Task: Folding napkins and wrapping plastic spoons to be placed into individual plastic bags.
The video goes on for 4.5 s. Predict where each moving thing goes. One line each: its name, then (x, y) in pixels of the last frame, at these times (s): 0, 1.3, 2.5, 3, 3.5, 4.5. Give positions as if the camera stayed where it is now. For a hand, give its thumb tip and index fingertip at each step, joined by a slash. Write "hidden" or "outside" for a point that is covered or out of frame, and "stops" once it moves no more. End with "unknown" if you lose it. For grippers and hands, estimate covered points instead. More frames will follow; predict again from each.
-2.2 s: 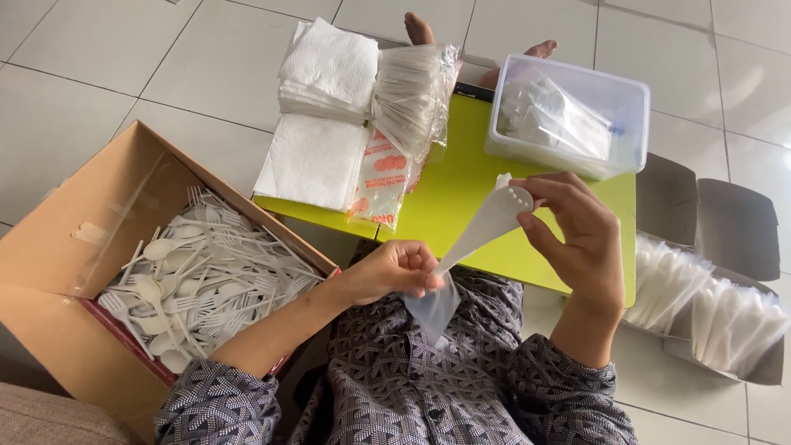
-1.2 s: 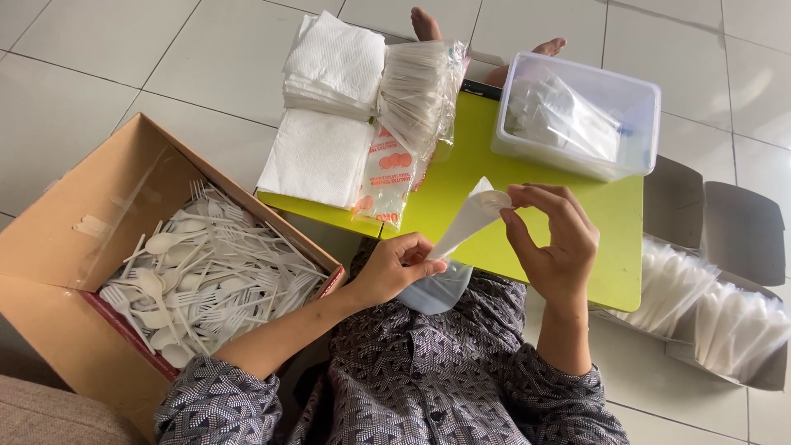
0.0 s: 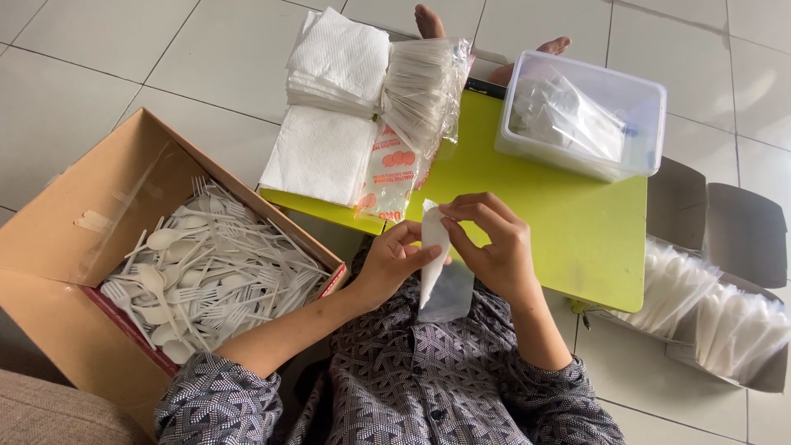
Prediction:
napkin-wrapped cutlery set: (434, 247) (469, 265) (588, 123) (567, 141) hidden hidden
small clear plastic bag: (446, 288) (473, 268) (588, 125) (568, 142) hidden hidden
left hand: (441, 251)/(438, 237) (464, 256)/(459, 209) (548, 121)/(557, 127) (555, 149)/(557, 141) (479, 140)/(508, 105) (366, 173)/(352, 146)
right hand: (447, 218)/(443, 210) (470, 283)/(477, 265) (587, 143)/(598, 155) (575, 148)/(585, 154) (603, 105)/(619, 75) (366, 168)/(365, 147)

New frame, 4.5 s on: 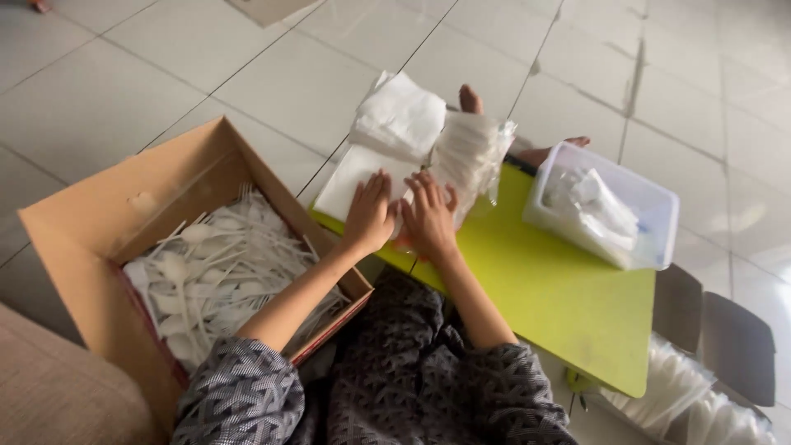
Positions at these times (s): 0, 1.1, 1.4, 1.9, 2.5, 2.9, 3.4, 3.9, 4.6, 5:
white paper napkin: (361, 188) (412, 195) (417, 199) (466, 237) (524, 270) (529, 269) (525, 270) (520, 278) (517, 268) (514, 268)
left hand: (398, 204)/(390, 177) (390, 181)/(381, 148) (393, 184)/(382, 154) (408, 216)/(411, 186) (447, 295)/(469, 278) (446, 293)/(462, 277) (447, 288)/(465, 275) (443, 293)/(458, 276) (442, 282)/(478, 256) (442, 302)/(465, 281)
right hand: (400, 199)/(404, 180) (438, 190)/(439, 185) (428, 193)/(437, 186) (489, 226)/(494, 225) (553, 253)/(563, 246) (540, 253)/(552, 241) (521, 261)/(551, 236) (532, 265)/(539, 263) (506, 290)/(515, 281) (511, 280)/(531, 290)

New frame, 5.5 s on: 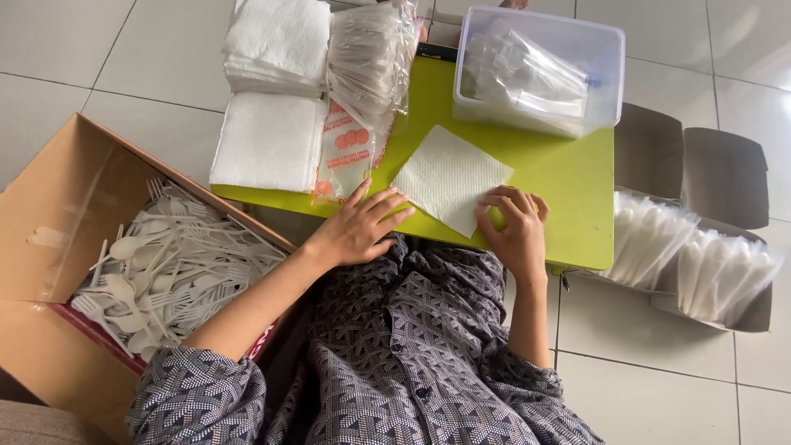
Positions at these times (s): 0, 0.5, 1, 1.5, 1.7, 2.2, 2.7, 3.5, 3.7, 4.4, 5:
white plastic fork: hidden hidden hidden hidden hidden hidden hidden (211, 230) (225, 231) (188, 226) (194, 225)
left hand: (392, 239)/(410, 209) (391, 239)/(411, 209) (340, 245)/(351, 205) (124, 303)/(117, 284) (209, 295)/(199, 283) (162, 285)/(151, 268) (179, 278)/(167, 258) (154, 271)/(153, 259) (159, 278)/(161, 270) (144, 260)/(147, 257) (158, 251)/(155, 233)
right hand: (477, 211)/(481, 206) (474, 207)/(482, 201) (507, 193)/(504, 187) (137, 187)/(122, 187) (158, 202)/(142, 201) (231, 226)/(226, 224) (187, 219)/(184, 213) (197, 206)/(174, 212) (209, 203)/(194, 216) (199, 226)/(194, 219) (206, 225)/(201, 218)

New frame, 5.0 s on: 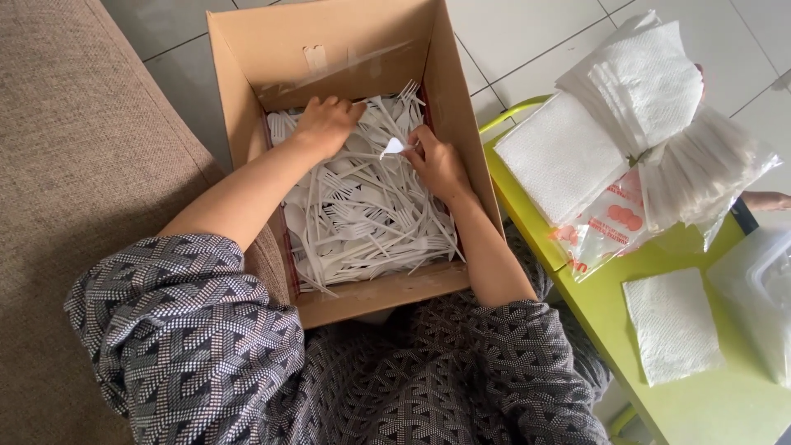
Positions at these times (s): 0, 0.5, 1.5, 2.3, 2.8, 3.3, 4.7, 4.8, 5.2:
white plastic fork: (402, 147) (401, 134) (398, 129) (507, 264) (662, 386) (635, 385) (584, 390) (595, 393) (602, 394)
white plastic spoon: hidden (357, 122) (390, 117) (504, 256) (661, 377) (636, 379) (582, 386) (593, 389) (601, 390)
left hand: (343, 129)/(356, 114) (349, 128)/(351, 130) (403, 72)/(396, 107) (506, 254)/(520, 254) (669, 383)/(676, 342) (596, 374)/(641, 373) (557, 360)/(564, 364) (566, 361)/(577, 366) (580, 368)/(589, 373)
right hand: (408, 156)/(412, 148) (405, 151)/(414, 149) (395, 155)/(405, 152) (510, 278)/(522, 242) (642, 400)/(645, 391) (632, 407)/(630, 398) (605, 425)/(607, 413) (621, 431)/(623, 420) (630, 428)/(636, 424)

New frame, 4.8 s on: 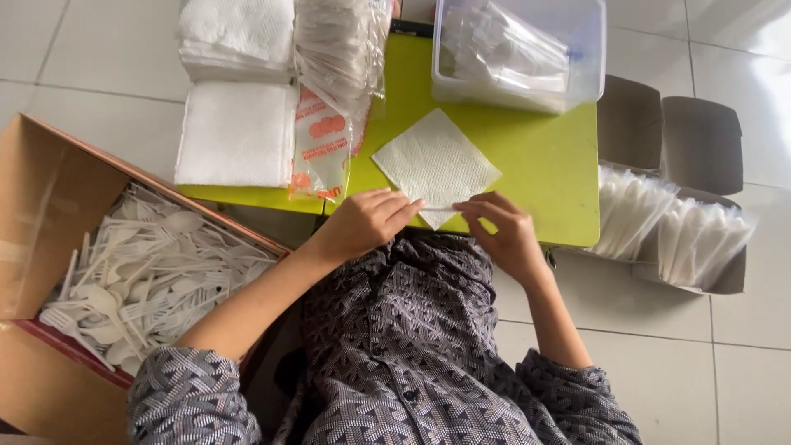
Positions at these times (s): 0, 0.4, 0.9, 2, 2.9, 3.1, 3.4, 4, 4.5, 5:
white plastic fork: (435, 209) (443, 203) (443, 196) (443, 193) (436, 196) (431, 197) (430, 196) hidden hidden hidden
white plastic spoon: (431, 208) (440, 201) (440, 195) (440, 192) (433, 195) (428, 196) (428, 195) hidden hidden hidden
left hand: (406, 209)/(414, 204) (416, 203)/(423, 199) (419, 195)/(422, 192) (413, 191)/(423, 189) (403, 196)/(414, 193) (405, 197)/(414, 195) (405, 196)/(413, 196) (405, 192)/(419, 191) (405, 189)/(426, 183) (403, 188)/(413, 191)
right hand: (466, 214)/(459, 207) (480, 203)/(476, 197) (493, 198)/(476, 191) (489, 202)/(476, 200) (426, 238)/(473, 190) (424, 238)/(437, 206) (427, 234)/(433, 219) (445, 191)/(440, 164) (442, 176)/(427, 138) (426, 192)/(433, 184)

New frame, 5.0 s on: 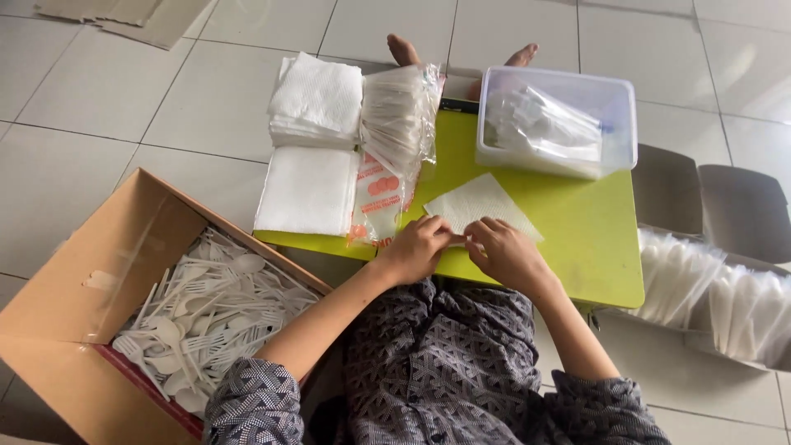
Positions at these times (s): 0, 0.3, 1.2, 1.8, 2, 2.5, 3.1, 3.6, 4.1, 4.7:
white paper napkin: (482, 213) (482, 214) (486, 226) (478, 226) (479, 223) (474, 225) (467, 226) (471, 226) (468, 230) (466, 231)
left hand: (444, 241)/(453, 244) (441, 243)/(453, 243) (443, 248)/(445, 241) (444, 253)/(454, 221) (434, 244)/(444, 218) (431, 237)/(435, 225) (429, 225)/(436, 215) (432, 228)/(434, 215) (431, 220)/(435, 207) (426, 226)/(430, 217)
right hand: (467, 246)/(473, 238) (472, 254)/(472, 242) (486, 260)/(481, 254) (494, 254)/(482, 243) (496, 252)/(488, 248) (500, 252)/(492, 244) (498, 253)/(493, 244) (505, 253)/(499, 244) stops

